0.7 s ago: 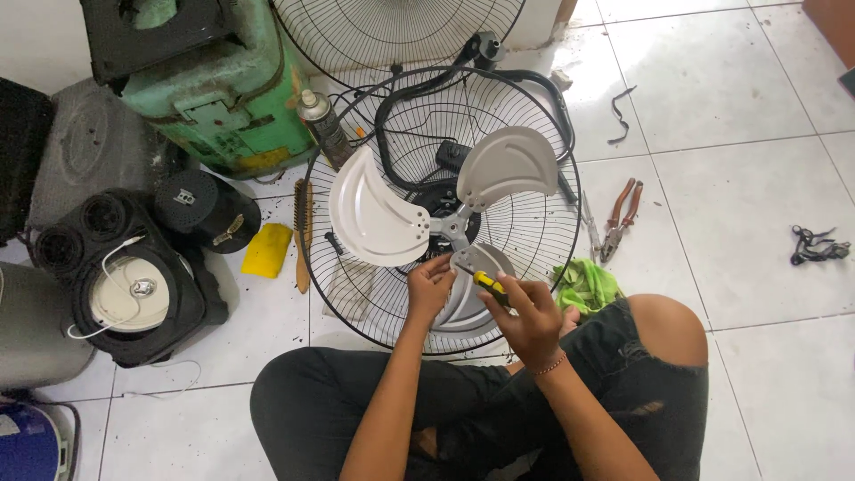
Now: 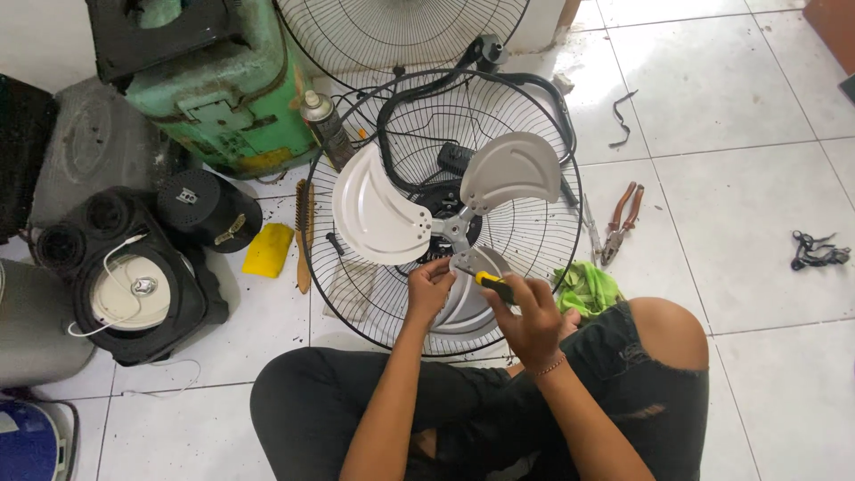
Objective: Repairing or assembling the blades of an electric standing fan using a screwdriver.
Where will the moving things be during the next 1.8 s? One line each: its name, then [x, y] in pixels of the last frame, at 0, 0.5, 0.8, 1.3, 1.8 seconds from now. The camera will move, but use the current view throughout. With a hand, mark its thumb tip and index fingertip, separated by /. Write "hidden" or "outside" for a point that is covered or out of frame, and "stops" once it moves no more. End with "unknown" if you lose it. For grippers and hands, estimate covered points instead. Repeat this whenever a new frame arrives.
right hand: [486, 291]/[507, 273] [481, 301]/[494, 277] [500, 288]/[512, 260] [482, 292]/[490, 281] [487, 296]/[494, 268]

